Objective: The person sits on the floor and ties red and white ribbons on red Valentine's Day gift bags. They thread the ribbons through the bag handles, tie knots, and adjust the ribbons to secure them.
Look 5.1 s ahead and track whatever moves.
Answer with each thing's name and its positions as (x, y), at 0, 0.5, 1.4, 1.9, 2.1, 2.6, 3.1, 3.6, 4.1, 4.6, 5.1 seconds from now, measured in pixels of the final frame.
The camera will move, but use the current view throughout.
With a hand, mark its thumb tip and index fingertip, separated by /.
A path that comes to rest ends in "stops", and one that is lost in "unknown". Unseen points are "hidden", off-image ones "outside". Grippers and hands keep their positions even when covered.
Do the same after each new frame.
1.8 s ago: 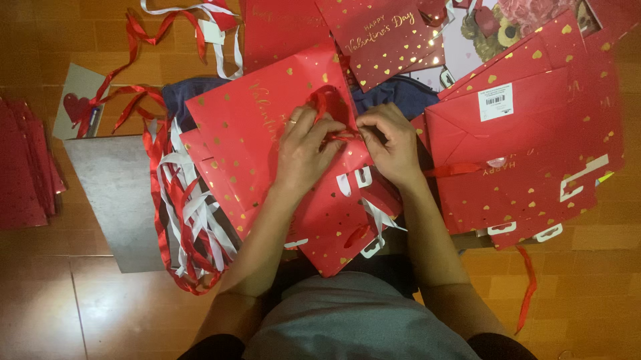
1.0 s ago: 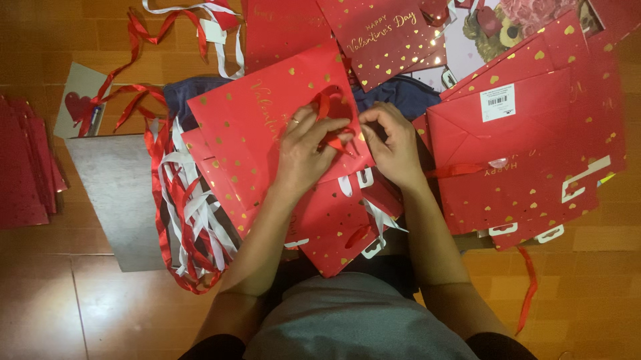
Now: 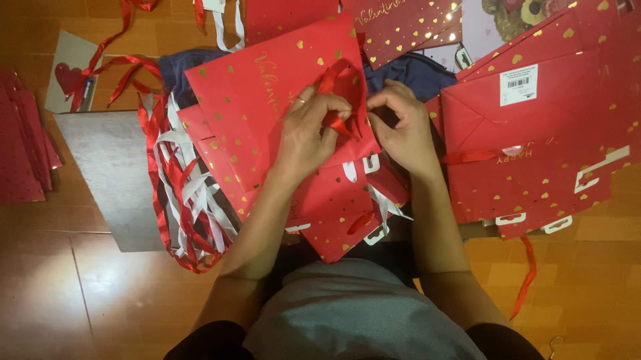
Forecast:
red Valentine's gift bag with gold hearts: (277, 97) (277, 96) (277, 97) (279, 98) (279, 98) (282, 101) (284, 102) (368, 33) (303, 100) (307, 98) (303, 108)
red satin ribbon handles: (333, 100) (332, 101) (337, 107) (341, 106) (340, 110) (336, 117) (332, 124) (357, 170) (366, 117) (355, 105) (359, 134)
left hand: (327, 123)/(340, 110) (330, 120)/(342, 106) (340, 126)/(345, 110) (338, 126)/(348, 108) (330, 124)/(348, 107) (319, 125)/(333, 111) (330, 122)/(336, 108) (340, 199)/(386, 185) (363, 120)/(357, 106) (367, 119)/(356, 113) (344, 144)/(343, 148)
right hand: (369, 113)/(372, 107) (370, 114)/(372, 106) (362, 120)/(367, 114) (361, 117)/(367, 115) (362, 117)/(366, 112) (368, 120)/(371, 101) (366, 107)/(366, 90) (426, 116)/(426, 111) (386, 126)/(376, 131) (362, 138)/(389, 81) (359, 144)/(361, 98)

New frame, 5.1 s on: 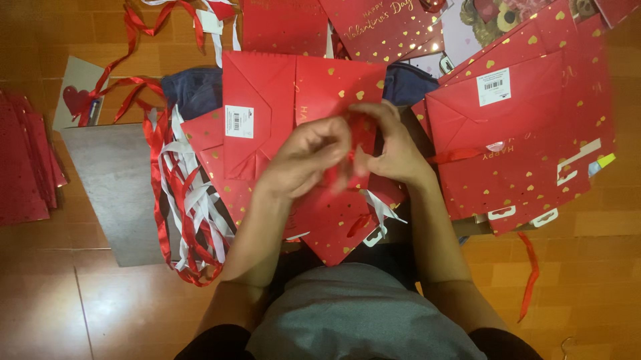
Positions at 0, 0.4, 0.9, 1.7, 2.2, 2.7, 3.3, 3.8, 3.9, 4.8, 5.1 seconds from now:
red Valentine's gift bag with gold hearts: (301, 120) (295, 121) (290, 127) (296, 127) (301, 128) (299, 129) (297, 130) (297, 130) (295, 131) (290, 121) (285, 95)
red satin ribbon handles: (353, 140) (310, 177) (335, 121) (339, 128) (343, 132) (344, 132) (345, 133) (344, 134) (345, 134) (331, 134) (320, 120)
left hand: (338, 150)/(338, 154) (266, 161)/(287, 162) (360, 117)/(358, 88) (355, 111)/(359, 103) (352, 121)/(354, 118) (353, 122)/(359, 114) (352, 121)/(357, 111) (358, 123)/(359, 111) (359, 126)/(359, 114) (338, 166)/(347, 151) (335, 147)/(348, 129)
right hand: (354, 152)/(354, 109) (360, 151)/(352, 105) (358, 145)/(376, 83) (377, 114)/(381, 91) (371, 125)/(374, 119) (369, 122)/(373, 115) (370, 121)/(371, 116) (372, 121)/(374, 115) (371, 122)/(373, 115) (369, 123)/(369, 120) (374, 128)/(373, 119)

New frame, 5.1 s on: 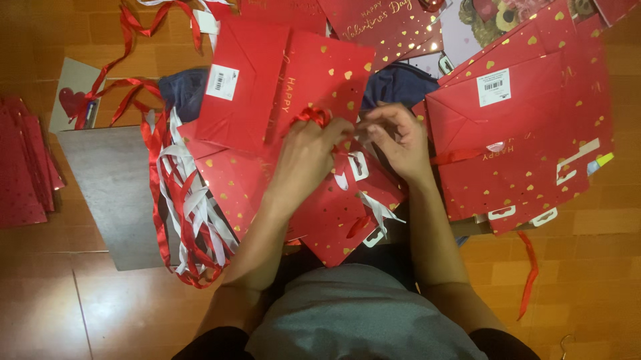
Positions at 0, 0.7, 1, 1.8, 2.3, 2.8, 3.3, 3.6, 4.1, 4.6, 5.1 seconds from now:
red Valentine's gift bag with gold hearts: (282, 95) (273, 105) (269, 112) (283, 114) (280, 114) (278, 115) (280, 116) (282, 116) (399, 76) (381, 79) (472, 79)
red satin ribbon handles: (317, 120) (310, 128) (327, 122) (334, 128) (332, 122) (325, 124) (310, 117) (310, 118) (303, 168) (334, 175) (315, 171)
left hand: (333, 147)/(346, 128) (328, 145)/(323, 139) (336, 138)/(352, 124) (354, 122)/(353, 117) (344, 134)/(357, 122) (336, 128)/(351, 118) (335, 118)/(336, 114) (343, 121)/(345, 114) (349, 158)/(349, 161) (364, 177)/(385, 156) (357, 180)/(369, 163)
right hand: (372, 127)/(371, 119) (366, 123)/(363, 118) (361, 133)/(361, 123) (366, 135)/(364, 124) (366, 136)/(361, 126) (365, 132)/(363, 125) (365, 126)/(363, 121) (358, 130)/(365, 122) (457, 144)/(458, 141) (438, 141)/(439, 132) (377, 162)/(386, 129)

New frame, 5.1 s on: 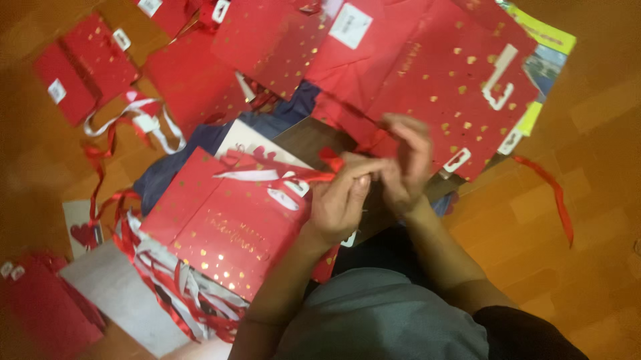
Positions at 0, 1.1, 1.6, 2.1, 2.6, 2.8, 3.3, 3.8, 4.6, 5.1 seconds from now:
red satin ribbon handles: (329, 163) (323, 144) (252, 111) (182, 164) stops
red Valentine's gift bag with white hang tab: (230, 220) (230, 220) (230, 220) (299, 124) (275, 98) (264, 93) (267, 95) (269, 92) (273, 96) (276, 94)
white satin ribbon handle: (282, 199) (282, 199) (282, 199) (282, 199) (282, 199) (282, 199) (327, 95) (306, 104) (324, 84) (329, 77)
red gift bag with red ribbon handles: (325, 262) (325, 262) (325, 262) (340, 203) (331, 179) (325, 173) (333, 176) stops
left hand: (368, 174)/(381, 158) (288, 169)/(301, 158) (263, 148)/(257, 131) (328, 176)/(313, 130) (324, 144)/(298, 103) (307, 124)/(278, 85) (337, 117)/(332, 112) (310, 109)/(320, 115) (345, 130)/(337, 128) (348, 118)/(340, 114)
right hand: (387, 157)/(398, 124) (343, 135)/(342, 129) (298, 110)/(285, 86) (327, 170)/(352, 119) (333, 134)/(360, 90) (362, 112)/(385, 79) (341, 131)/(358, 84) (322, 136)/(341, 85) (375, 126)/(379, 106) (373, 128)/(368, 113)

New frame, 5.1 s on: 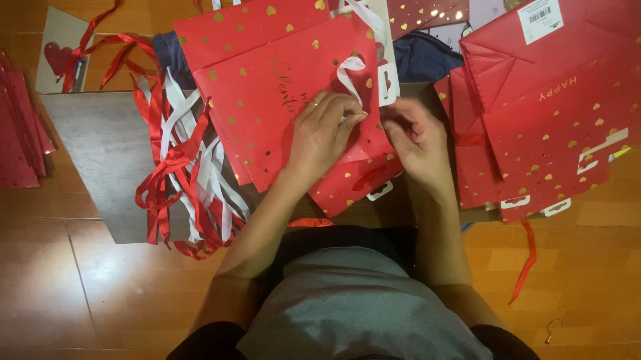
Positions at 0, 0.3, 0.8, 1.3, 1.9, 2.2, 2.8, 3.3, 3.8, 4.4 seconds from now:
red Valentine's gift bag with white hang tab: (282, 92) (284, 92) (281, 91) (280, 90) (274, 87) (269, 91) (265, 93) (273, 92) (268, 90) (266, 91)
white satin ribbon handle: (350, 76) (352, 80) (348, 82) (346, 80) (344, 80) (343, 80) (330, 54) (325, 58) (324, 55) (323, 61)
left hand: (361, 114)/(353, 111) (365, 121)/(360, 109) (362, 123)/(359, 116) (360, 120)/(359, 109) (351, 118)/(347, 114) (340, 119)/(336, 115) (338, 96)/(333, 62) (346, 75)/(344, 65) (340, 79)/(335, 77) (333, 79)/(332, 64)
right hand: (387, 124)/(383, 107) (381, 120)/(382, 112) (376, 120)/(381, 113) (382, 122)/(387, 118) (373, 120)/(379, 119) (363, 125)/(367, 123) (355, 136)/(357, 129) (379, 89)/(373, 61) (359, 84)/(363, 66) (357, 75)/(356, 68)

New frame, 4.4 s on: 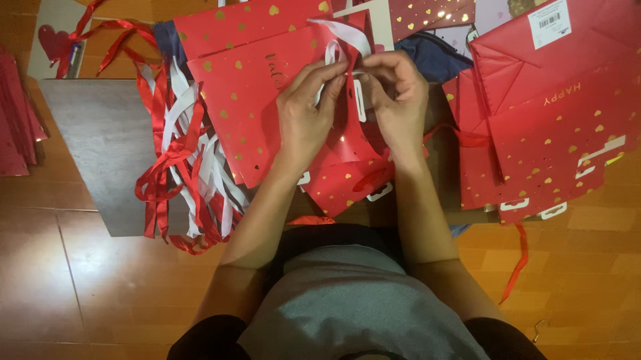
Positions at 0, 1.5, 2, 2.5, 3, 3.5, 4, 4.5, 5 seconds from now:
red Valentine's gift bag with white hang tab: (277, 88) (311, 83) (300, 85) (300, 83) (302, 86) (303, 86) (299, 81) stops
white satin ribbon handle: (332, 60) (323, 110) (353, 55) (356, 147) (338, 45) (346, 47) (343, 39) stops
white satin ribbon handle: hidden (380, 95) (371, 92) (375, 117) (363, 80) (365, 93) (350, 86) (343, 90) (345, 88)
left hand: (342, 78)/(341, 63) (340, 156)/(352, 142) (363, 103)/(355, 103) (371, 119)/(376, 125) (353, 84)/(362, 49) (381, 108)/(371, 68) (353, 91)/(350, 86) (357, 89)/(354, 79) (353, 83)/(342, 84)
right hand: (365, 75)/(365, 68) (390, 137)/(382, 133) (402, 132)/(395, 128) (343, 139)/(370, 84) (368, 131)/(411, 66) (406, 120)/(429, 68) (385, 96)/(380, 78) (368, 88)/(374, 80) (381, 92)/(372, 80)

